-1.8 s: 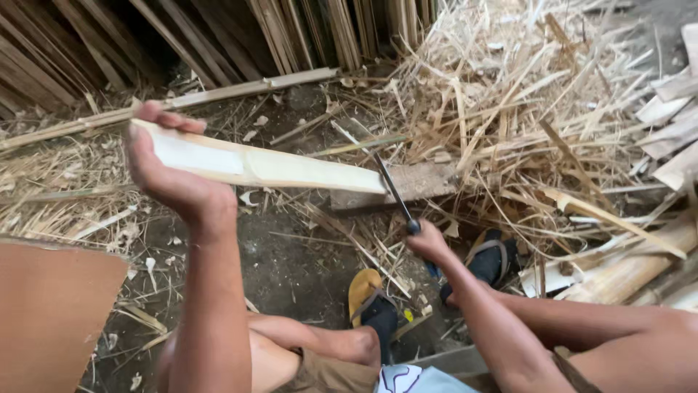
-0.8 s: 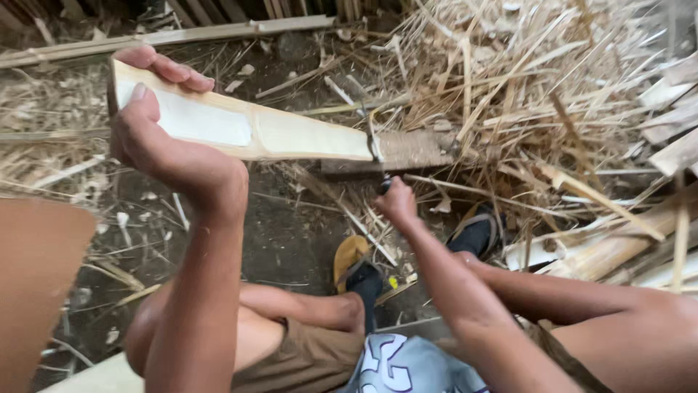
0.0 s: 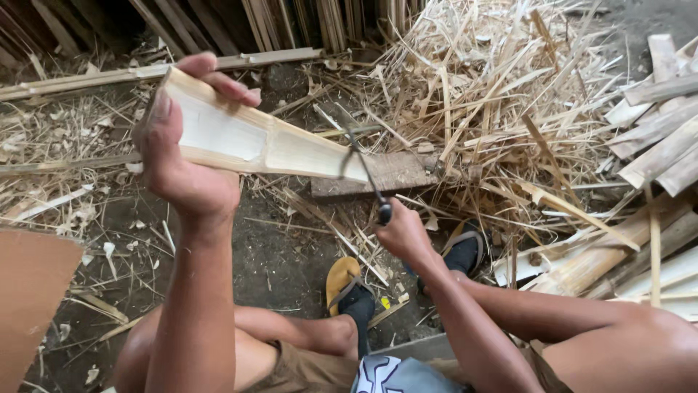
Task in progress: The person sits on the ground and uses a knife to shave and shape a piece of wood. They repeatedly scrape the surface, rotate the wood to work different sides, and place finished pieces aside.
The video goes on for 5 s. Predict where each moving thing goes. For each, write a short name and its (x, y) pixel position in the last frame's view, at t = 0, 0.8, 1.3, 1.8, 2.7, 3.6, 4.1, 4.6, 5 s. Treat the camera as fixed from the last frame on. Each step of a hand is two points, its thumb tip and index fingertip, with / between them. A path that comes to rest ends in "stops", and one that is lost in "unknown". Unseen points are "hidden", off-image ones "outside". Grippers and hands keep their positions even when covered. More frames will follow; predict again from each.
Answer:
machete knife with black and blue handle: (374, 188) (349, 163) (362, 195) (374, 202) (392, 205) (368, 126) (396, 218) (411, 185) (379, 171)
split bamboo slat with middle node: (270, 144) (270, 137) (255, 140) (235, 131) (276, 103) (339, 81) (301, 68) (262, 88) (240, 96)
left hand: (161, 102)/(212, 60) (161, 95)/(236, 102) (213, 91)/(189, 81) (190, 92)/(147, 71) (274, 70)/(163, 2) (312, 1)/outside (327, 71)/(303, 51) (280, 73)/(275, 61) (253, 79)/(250, 67)
right hand: (378, 225)/(383, 220) (383, 225)/(391, 220) (376, 234)/(380, 229) (383, 230)/(387, 223) (392, 228)/(396, 226) (372, 206)/(380, 200) (394, 246)/(398, 244) (401, 214)/(410, 214) (380, 208)/(389, 190)

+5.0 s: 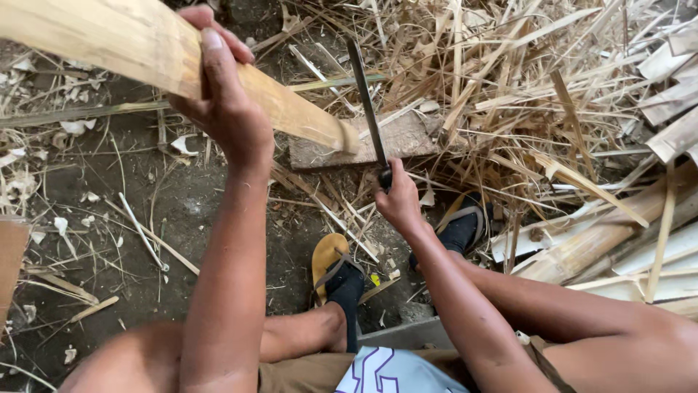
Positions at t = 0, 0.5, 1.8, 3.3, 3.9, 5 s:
machete knife with black and blue handle: (376, 140) (376, 165) (374, 140) (369, 136) (372, 137) (362, 78)
split bamboo slat with middle node: (202, 63) (229, 73) (218, 79) (200, 77) (216, 75) (318, 57)
left hand: (216, 37)/(210, 20) (256, 54)/(249, 32) (238, 63)/(233, 45) (228, 60)/(229, 50) (240, 51)/(246, 50) (319, 15)/(331, 28)
right hand: (377, 182)/(387, 162) (377, 190)/(387, 185) (369, 184)/(380, 178) (370, 176)/(381, 171) (373, 176)/(382, 169) (432, 196)/(438, 146)

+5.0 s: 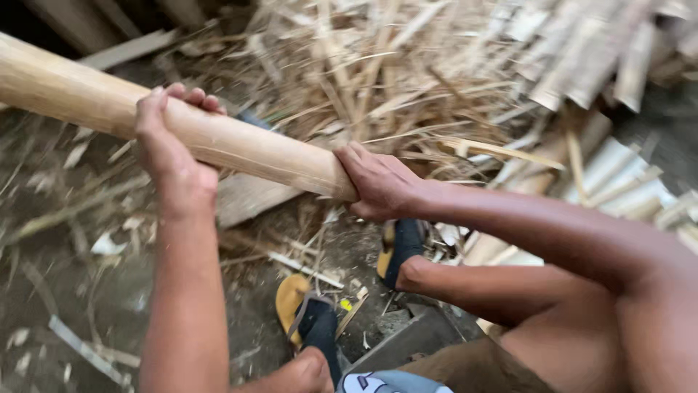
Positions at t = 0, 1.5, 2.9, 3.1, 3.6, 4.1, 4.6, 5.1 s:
machete knife with black and blue handle: (251, 120) (251, 120) (251, 120) (251, 120) (311, 169) (267, 159) (262, 166) (266, 156)
split bamboo slat with end node: hidden (607, 260) (218, 97) (160, 119) hidden outside outside outside
left hand: (160, 86)/(180, 92) (479, 174)/(476, 172) outside (155, 41)/(158, 47) outside outside outside outside
right hand: (354, 198)/(339, 151) (520, 165)/(525, 164) (366, 150)/(353, 143) (335, 159)/(330, 143) (317, 214)/(326, 189) (297, 223)/(308, 207) (302, 232)/(307, 221) (313, 220)/(316, 207)

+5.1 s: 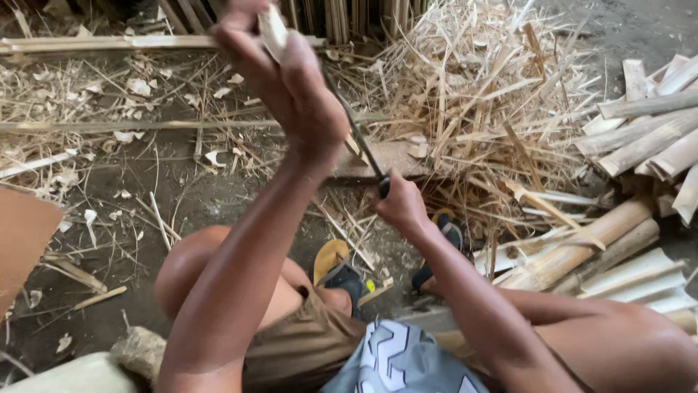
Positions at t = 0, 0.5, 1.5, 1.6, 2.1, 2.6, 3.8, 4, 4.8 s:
machete knife with black and blue handle: (360, 142) (362, 124) (399, 118) (354, 135) (358, 146) (353, 142) (358, 138) (364, 159) (363, 175)
split bamboo slat with end node: (311, 87) (336, 108) (339, 116) (340, 114) (337, 109) (320, 95) (315, 79) (314, 101) (308, 82)
left hand: (293, 38)/(272, 12) (319, 94)/(282, 50) (328, 112)/(293, 94) (332, 99)/(294, 92) (315, 91)/(282, 77) (289, 69)/(250, 41) (260, 23)/outside (243, 28)/(189, 6) (229, 26)/outside
right hand: (378, 191)/(385, 182) (386, 204)/(395, 185) (391, 210)/(405, 194) (369, 200)/(382, 188) (371, 200)/(380, 191) (368, 199)/(376, 187) (374, 186)/(380, 181) (364, 197)/(372, 195) (367, 205)/(377, 204)

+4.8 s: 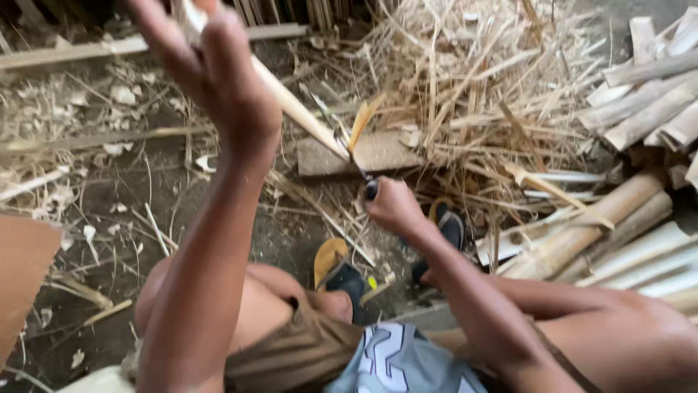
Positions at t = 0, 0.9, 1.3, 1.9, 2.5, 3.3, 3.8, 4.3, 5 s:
machete knife with black and blue handle: (358, 169) (374, 178) (380, 174) (340, 126) (340, 126) (333, 167) (358, 167) (321, 182) (349, 151)
split bamboo slat with end node: (273, 87) (260, 92) (302, 105) (357, 164) (350, 168) (328, 161) (312, 137) (313, 147) (294, 112)
left hand: (195, 19)/outside (152, 25)/(170, 11) (248, 66)/(227, 31) (332, 189)/(295, 166) (325, 195)/(283, 181) (291, 147)/(253, 135) (256, 128)/(206, 81) (254, 151)/(209, 125) (235, 72)/(194, 40)
right hand: (363, 199)/(374, 198) (377, 203)/(381, 203) (385, 208)/(394, 197) (380, 224)/(393, 196) (381, 228)/(392, 205) (367, 235)/(377, 210) (376, 214)/(384, 202) (348, 240)/(358, 223) (357, 204)/(370, 195)

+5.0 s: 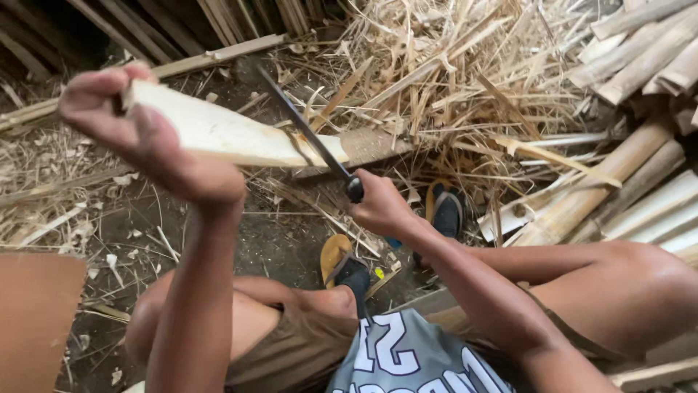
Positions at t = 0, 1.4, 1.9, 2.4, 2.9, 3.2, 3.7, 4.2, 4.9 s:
machete knife with black and blue handle: (325, 153) (276, 138) (255, 158) (359, 169) (275, 171) (302, 161) (344, 173) (370, 181) (361, 185)
split bamboo slat with end node: (234, 136) (224, 136) (216, 138) (191, 122) (217, 131) (200, 136) (196, 143) (197, 146) (208, 149)
left hand: (163, 112)/(120, 88) (197, 117)/(128, 97) (128, 128)/(91, 107) (74, 96)/(73, 53) (102, 121)/(116, 85) (65, 119)/(84, 87) (54, 135)/(74, 107) (62, 155)/(75, 127) (65, 133)/(83, 98)
right hand: (341, 203)/(353, 193) (341, 201)/(347, 184) (331, 209)/(331, 193) (365, 197)/(373, 194) (322, 220)/(324, 205) (323, 209)/(327, 199) (367, 209)/(366, 200) (378, 200)/(383, 193) (368, 213)/(374, 202)

